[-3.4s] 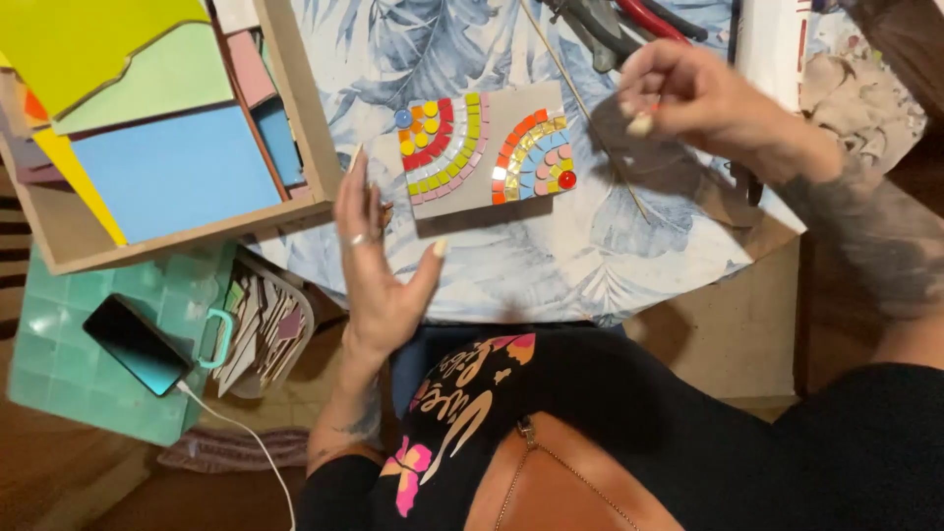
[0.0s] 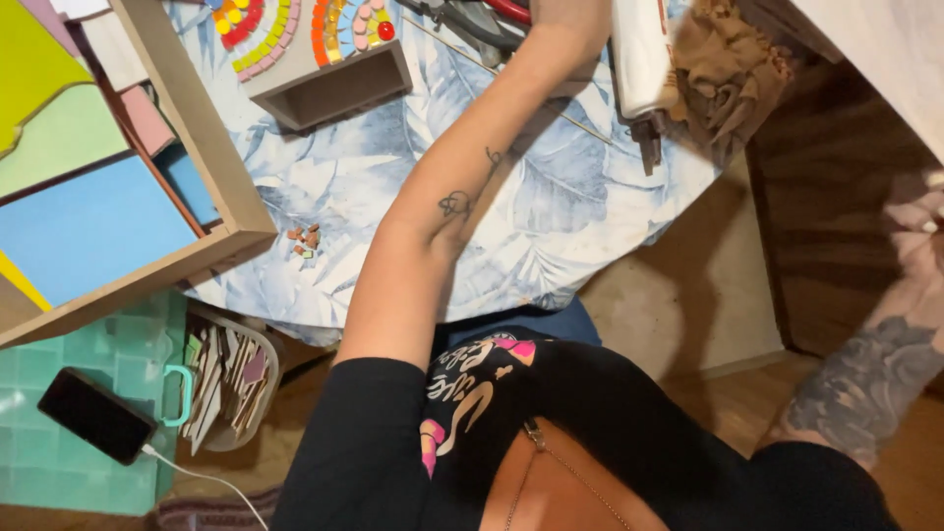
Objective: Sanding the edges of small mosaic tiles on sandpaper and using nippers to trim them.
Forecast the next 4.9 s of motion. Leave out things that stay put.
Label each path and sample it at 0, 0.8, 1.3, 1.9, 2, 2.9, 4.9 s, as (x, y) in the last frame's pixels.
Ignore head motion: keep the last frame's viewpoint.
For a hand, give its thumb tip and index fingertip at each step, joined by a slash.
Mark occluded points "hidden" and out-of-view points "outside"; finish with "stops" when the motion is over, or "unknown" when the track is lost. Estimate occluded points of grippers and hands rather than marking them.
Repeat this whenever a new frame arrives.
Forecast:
sheet of sandpaper: (882, 59) (665, 213) (505, 244) (435, 223) stops
small orange tile: hidden hidden hidden (416, 212) (420, 211) (453, 219) (416, 204)
right hand: outside (784, 294)/(776, 281) (613, 290)/(609, 280) (575, 230)/(612, 243) (562, 216)/(588, 226) (467, 213)/(457, 226) (739, 60)/(710, 15)

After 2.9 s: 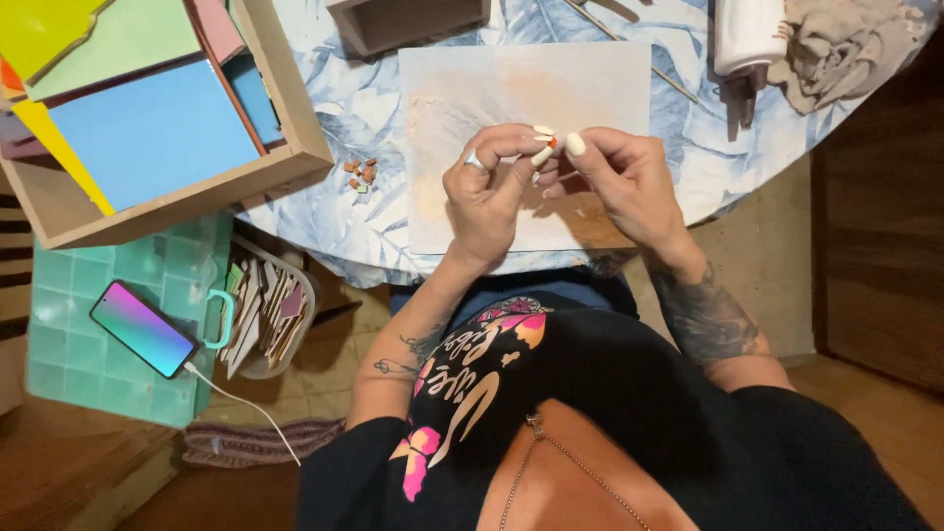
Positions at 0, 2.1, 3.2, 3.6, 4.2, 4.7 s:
small orange tile: (552, 143) (521, 118) (568, 111) (565, 118) (556, 118) (555, 118)
left hand: (542, 154)/(543, 144) (512, 105)/(505, 153) (557, 101)/(544, 140) (553, 107)/(547, 135) (547, 110)/(549, 127) (541, 108)/(541, 136)
right hand: (569, 137)/(551, 154) outside (713, 151)/(675, 108) (701, 154)/(670, 106) (702, 156)/(673, 110) (708, 157)/(674, 112)

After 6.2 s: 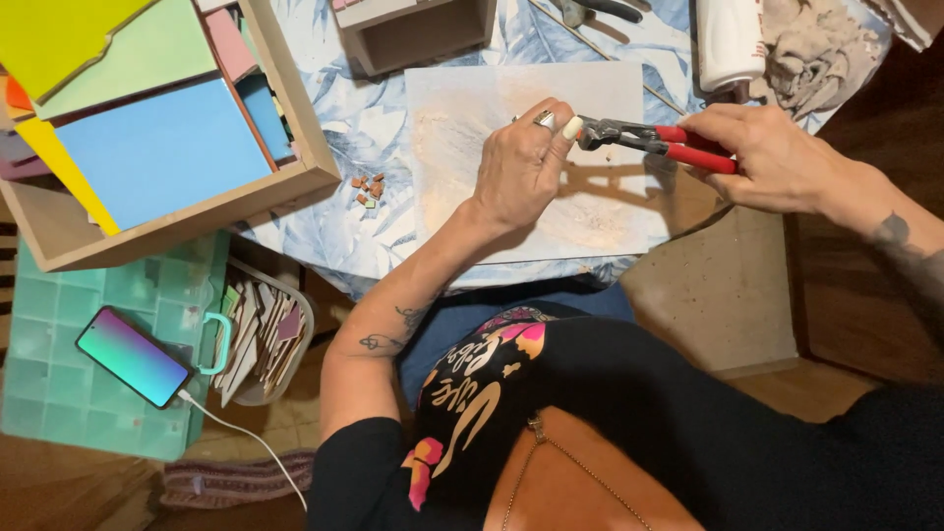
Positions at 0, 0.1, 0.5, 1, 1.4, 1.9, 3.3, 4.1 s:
small orange tile: (580, 131) (579, 130) (562, 132) (497, 176) (487, 205) (491, 213) (492, 205) (495, 205)
red-handled tile nippers: (653, 140) (654, 142) (840, 35) (840, 88) stops
left hand: (570, 126)/(551, 159) (570, 125)/(559, 151) (555, 124)/(542, 159) (487, 169)/(488, 204) (479, 200)/(472, 238) (481, 207)/(478, 241) (482, 199)/(482, 229) (487, 198)/(482, 233)
right hand: (705, 170)/(681, 130) (699, 170)/(676, 126) (807, 6)/outside (643, 133)/(643, 123) (575, 159)/(588, 163) (580, 167)/(592, 170) (614, 124)/(605, 116) (551, 172)/(561, 168)

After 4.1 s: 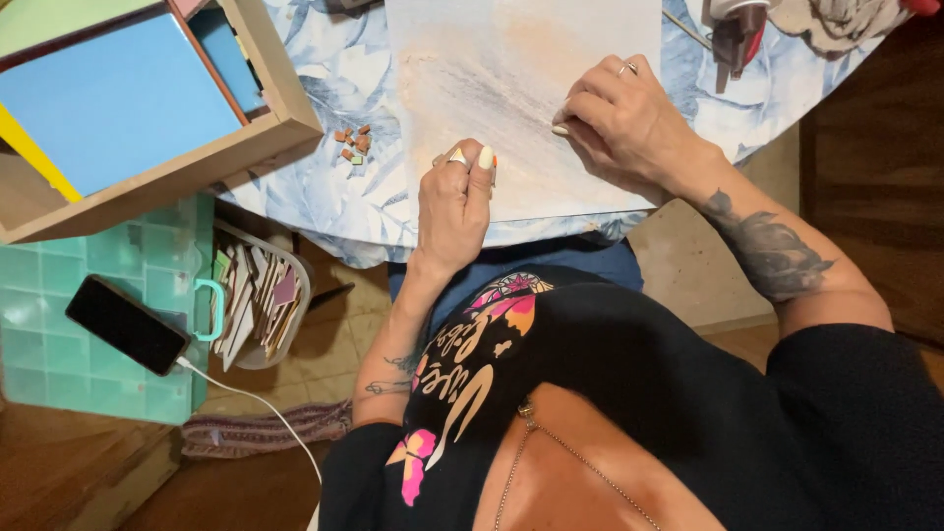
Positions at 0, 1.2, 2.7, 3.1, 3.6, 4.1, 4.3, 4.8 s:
small orange tile: (494, 161) (494, 158) (528, 157) (519, 145) (527, 142) (530, 143) (530, 145) hidden
left hand: (485, 153)/(480, 193) (483, 150)/(480, 190) (518, 151)/(524, 190) (504, 141)/(530, 165) (517, 153)/(516, 117) (521, 154)/(528, 134) (520, 156)/(530, 135) (538, 210)/(533, 166)
right hand: (558, 121)/(569, 116) outside/(793, 12) (585, 66)/(596, 61) (525, 143)/(516, 132) (531, 140)/(519, 137) (537, 134)/(530, 166) (534, 134)/(537, 166) (591, 142)/(607, 148)

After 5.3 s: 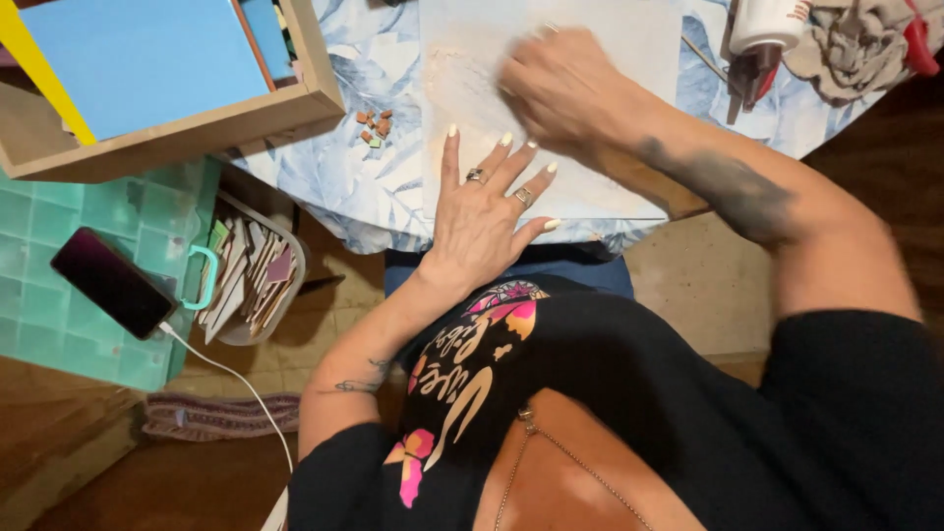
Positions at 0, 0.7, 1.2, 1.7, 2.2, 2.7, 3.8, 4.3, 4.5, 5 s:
small orange tile: hidden hidden hidden (542, 171) (542, 179) hidden hidden hidden hidden (534, 101)
left hand: (551, 221)/(549, 171) (556, 230)/(551, 172) (571, 189)/(555, 139) (536, 186)/(536, 162) (537, 188)/(537, 168) (538, 245)/(540, 197) (538, 255)/(540, 198) (537, 255)/(537, 199) (547, 241)/(538, 199) (529, 146)/(525, 102)
right hand: (512, 85)/(536, 97) (556, 134)/(585, 143) (580, 152)/(581, 175) (549, 167)/(560, 207) (540, 166)/(547, 197) (569, 162)/(584, 163) (592, 167)/(600, 169) (589, 169)/(592, 162) (637, 126)/(655, 127) (538, 94)/(535, 141)

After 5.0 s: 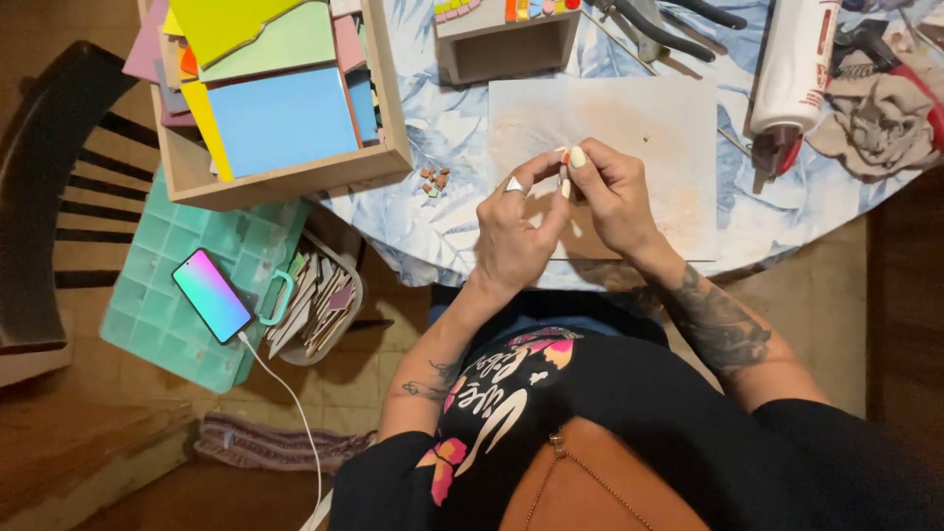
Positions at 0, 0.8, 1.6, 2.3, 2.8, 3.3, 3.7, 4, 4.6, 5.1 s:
small orange tile: (566, 156) (562, 170) hidden hidden hidden (566, 168) (560, 177) (562, 183) hidden hidden
left hand: (561, 191)/(558, 156) (555, 182)/(557, 162) (570, 260)/(566, 226) (569, 264)/(565, 224) (568, 262)/(562, 226) (559, 190)/(563, 157) (556, 191)/(562, 164) (555, 196)/(564, 168) (570, 217)/(565, 190) (567, 259)/(567, 224)
right hand: (571, 151)/(568, 189) (572, 163)/(569, 205) (597, 201)/(610, 206) (560, 170)/(571, 175) (635, 196)/(646, 196) (568, 166)/(569, 200) (562, 174)/(567, 214) (568, 170)/(567, 208) (583, 191)/(597, 210) (526, 153)/(543, 158)

